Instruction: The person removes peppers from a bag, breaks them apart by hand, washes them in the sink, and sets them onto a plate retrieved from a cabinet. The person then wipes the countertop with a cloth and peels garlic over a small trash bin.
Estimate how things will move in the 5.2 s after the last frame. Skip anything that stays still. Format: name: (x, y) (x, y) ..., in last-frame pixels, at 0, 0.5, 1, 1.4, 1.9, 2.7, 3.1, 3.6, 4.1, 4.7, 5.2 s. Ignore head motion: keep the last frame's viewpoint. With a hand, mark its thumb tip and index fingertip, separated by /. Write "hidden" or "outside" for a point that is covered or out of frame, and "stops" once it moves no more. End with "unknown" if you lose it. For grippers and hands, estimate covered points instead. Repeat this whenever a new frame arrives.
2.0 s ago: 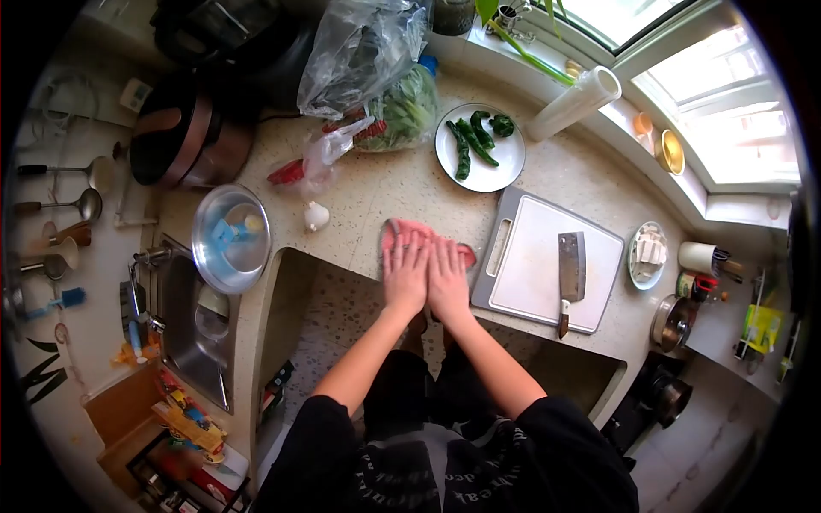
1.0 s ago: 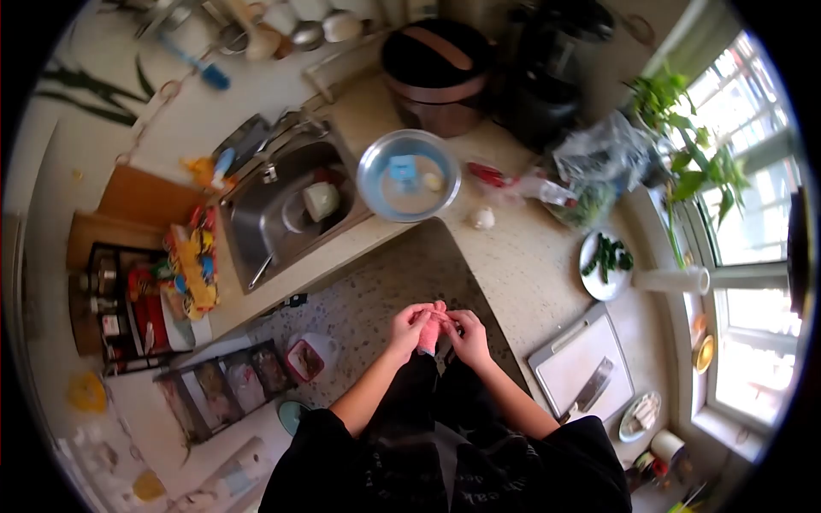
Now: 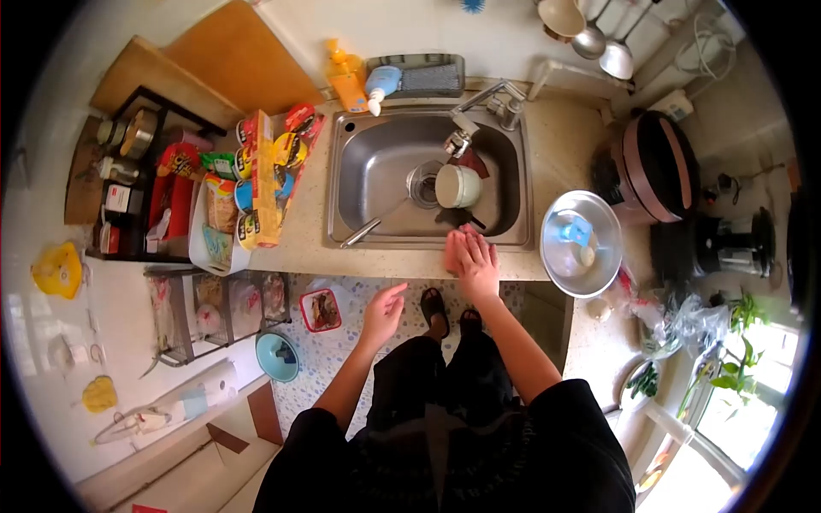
left hand: (402, 299)/(404, 285) (387, 341)/(386, 324) (360, 383)/(355, 369) (302, 421)/(296, 408) (263, 459)/(260, 450) (260, 383)/(258, 374) (273, 346)/(266, 338) (281, 309)/(268, 303) (278, 300)/(271, 300) (279, 300)/(277, 297) (281, 298)/(282, 291)
right hand: (461, 264)/(460, 237) (469, 291)/(468, 267) (468, 294)/(470, 266) (415, 339)/(404, 328) (302, 409)/(298, 401) (287, 365)/(286, 354) (282, 343)/(282, 334) (284, 345)/(284, 337) (291, 348)/(292, 343) stops

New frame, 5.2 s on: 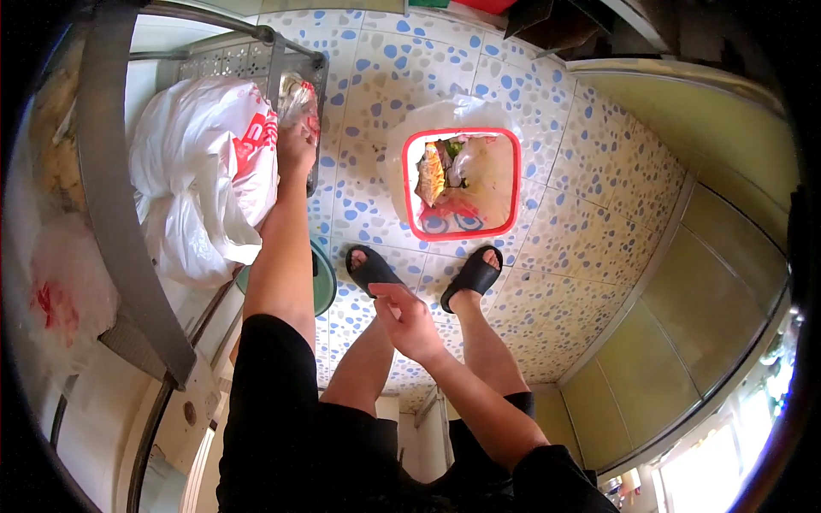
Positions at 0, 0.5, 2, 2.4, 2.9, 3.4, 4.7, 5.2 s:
small red-rimmed trash bin with liner: (462, 183) (462, 183) (462, 183) (462, 183) (461, 181) (462, 181) (560, 370) (585, 474)
garlic bulb: hidden hidden hidden hidden hidden hidden (435, 408) (547, 511)
left hand: (309, 137)/(310, 117) (308, 142)/(304, 126) (304, 159)/(301, 148) (305, 159)/(304, 153) (311, 164)/(302, 149) (304, 163)/(287, 154) (436, 410)/(442, 379) outside/(573, 484)
right hand: (379, 305)/(376, 290) (368, 298)/(364, 284) (429, 267)/(426, 253) (504, 239)/(514, 234) (499, 233)/(501, 223) (497, 227)/(494, 219) (547, 416)/(548, 407) (554, 510)/(559, 498)

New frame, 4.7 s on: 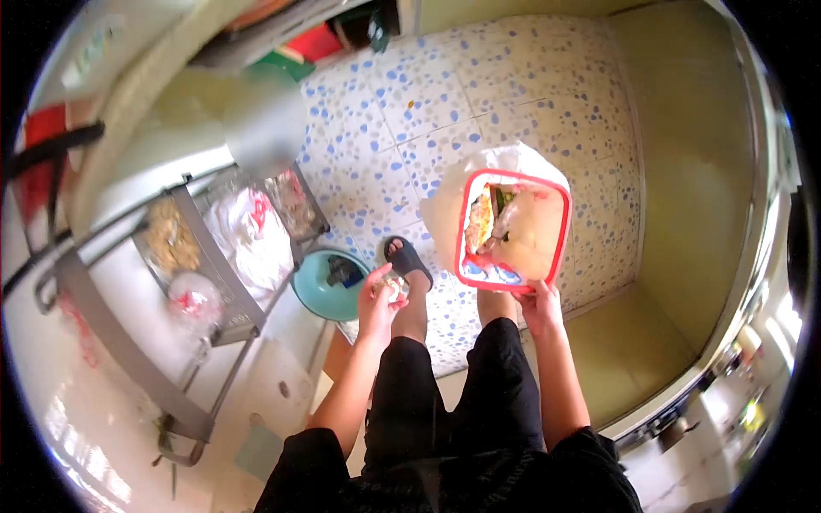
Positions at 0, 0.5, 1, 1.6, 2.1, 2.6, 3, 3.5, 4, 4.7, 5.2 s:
small red-rimmed trash bin with liner: (511, 231) (614, 325) (744, 335) hidden hidden hidden hidden hidden hidden hidden hidden
garlic bulb: (394, 289) (466, 324) hidden hidden hidden hidden hidden hidden hidden hidden hidden
left hand: (391, 287)/(389, 267) (471, 320)/(474, 285) unknown
right hand: (531, 278)/(528, 270) (602, 382)/(601, 365) (721, 390)/(718, 376) unknown

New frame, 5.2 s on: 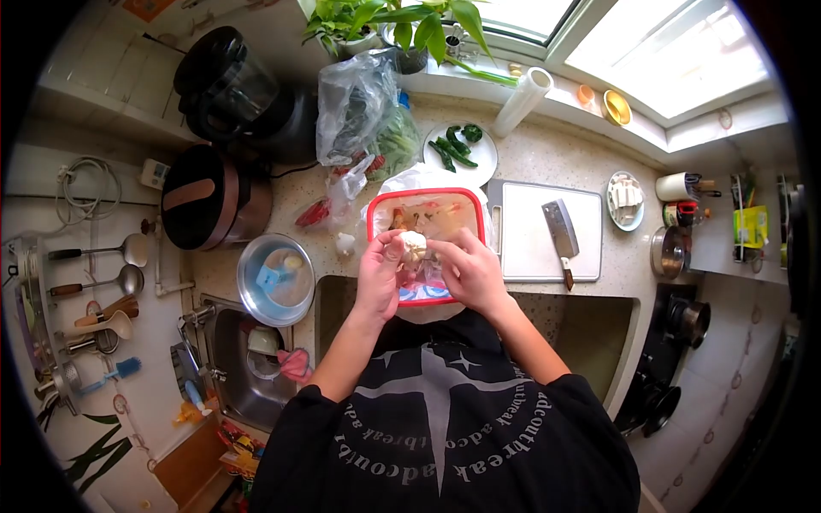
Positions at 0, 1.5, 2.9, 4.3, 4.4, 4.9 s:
garlic bulb: (412, 248) (426, 256) (436, 265) (429, 268) (432, 269) (448, 270)
left hand: (393, 239)/(403, 233) (417, 253)/(425, 244) (439, 258)/(442, 269) (424, 257)/(435, 264) (425, 257)/(437, 266) (448, 262)/(452, 268)
right hand: (442, 260)/(436, 240) (438, 260)/(438, 246) (447, 259)/(438, 252) (441, 267)/(438, 255) (442, 266)/(437, 258) (460, 256)/(456, 254)

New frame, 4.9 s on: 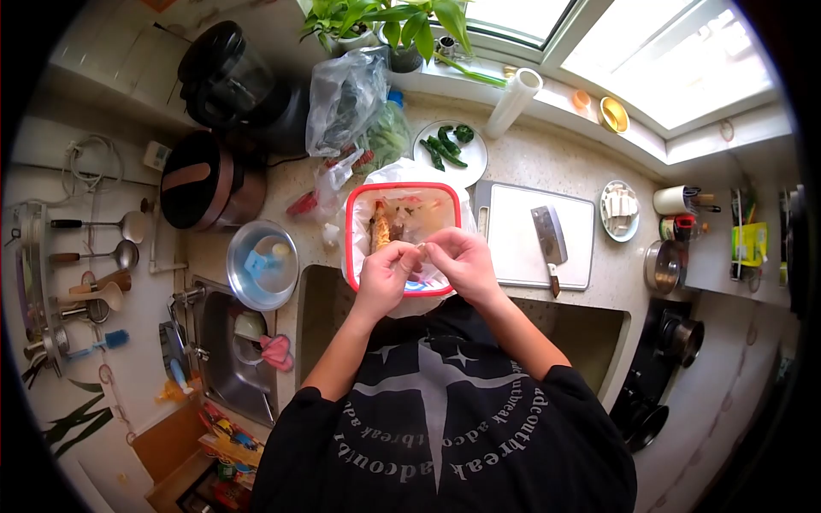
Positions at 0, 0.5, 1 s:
garlic bulb: (416, 260) (396, 253) (394, 246)
left hand: (415, 252)/(421, 259) (403, 245)/(406, 238) (392, 240)/(397, 235)
right hand: (427, 247)/(425, 245) (411, 241)/(417, 245) (405, 234)/(405, 235)

